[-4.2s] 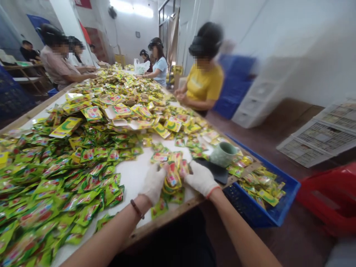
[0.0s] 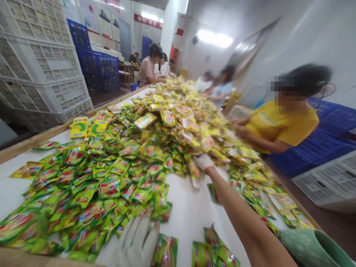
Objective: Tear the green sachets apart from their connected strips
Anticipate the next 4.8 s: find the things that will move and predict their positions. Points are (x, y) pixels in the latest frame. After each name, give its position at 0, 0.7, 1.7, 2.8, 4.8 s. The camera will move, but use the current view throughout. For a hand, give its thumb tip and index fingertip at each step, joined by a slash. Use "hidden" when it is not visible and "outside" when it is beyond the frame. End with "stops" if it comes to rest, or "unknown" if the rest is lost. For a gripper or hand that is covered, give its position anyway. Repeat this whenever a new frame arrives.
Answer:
yellow packet with red print: (193, 169) (169, 245) (169, 245) (169, 245) (183, 235)
small green sachet: hidden hidden (211, 196) (203, 202) hidden
left hand: (152, 249)/(154, 228) (150, 229)/(158, 207) (178, 198)/(178, 198) (194, 198)/(184, 192) (162, 233)/(180, 223)
right hand: (194, 155)/(199, 157) (202, 174)/(197, 169) (217, 197)/(211, 190) (202, 199)/(196, 190) (195, 225)/(188, 209)

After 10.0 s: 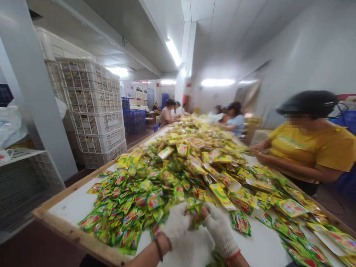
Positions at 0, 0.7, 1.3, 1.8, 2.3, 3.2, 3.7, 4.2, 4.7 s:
yellow packet with red print: hidden hidden hidden hidden (198, 203) (195, 206) (195, 210) (197, 215) (197, 217)
small green sachet: hidden hidden (225, 204) (224, 200) (219, 218) (210, 208) (206, 208) hidden hidden
left hand: (200, 214)/(195, 211) (199, 209)/(195, 204) (192, 201)/(192, 204) (201, 208)/(206, 198) (203, 226)/(199, 220) (191, 218)/(193, 199) (194, 218)/(196, 201) (195, 212)/(198, 202) (200, 206)/(193, 199)
right hand: (198, 206)/(201, 213) (197, 206)/(200, 211) (226, 198)/(226, 198) (221, 195)/(220, 194) (222, 210)/(216, 208) (210, 202)/(209, 203) (205, 207)/(204, 205) (198, 210)/(195, 220) (200, 203)/(200, 207)

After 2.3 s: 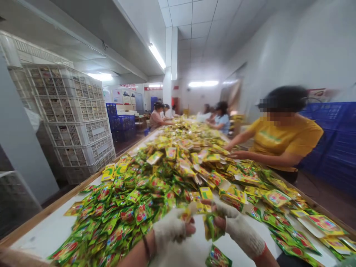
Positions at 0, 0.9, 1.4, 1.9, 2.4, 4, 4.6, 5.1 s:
yellow packet with red print: (190, 211) (187, 215) (187, 220) (188, 225) (189, 227) outside hidden hidden
small green sachet: (233, 219) (233, 219) (233, 219) (233, 219) (233, 219) (233, 219) (230, 214) (234, 210)
small green sachet: (211, 225) (202, 214) (198, 215) hidden hidden hidden hidden hidden
left hand: (195, 237)/(191, 230) (184, 229)/(184, 207) (186, 229)/(187, 210) (187, 222)/(189, 210) (190, 215)/(185, 207) (183, 216)/(187, 217) (179, 207)/(182, 208) (199, 203)/(200, 200)
right hand: (211, 216)/(208, 214) (201, 209)/(202, 208) (197, 215)/(196, 211) (188, 220)/(188, 230) (191, 212)/(192, 215) outside (232, 216)/(232, 209) (235, 210)/(235, 209)

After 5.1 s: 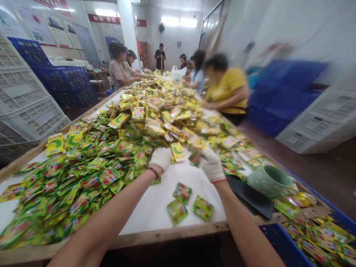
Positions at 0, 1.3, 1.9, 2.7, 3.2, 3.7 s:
yellow packet with red print: hidden (163, 158) (161, 171) (166, 176) (167, 176) (164, 180)
small green sachet: (195, 157) hidden (180, 162) (181, 172) hidden hidden
left hand: (168, 157)/(168, 155) (161, 160)/(159, 152) (160, 177)/(155, 162) (163, 183)/(162, 167) (162, 182)/(162, 168) (166, 170)/(161, 163)

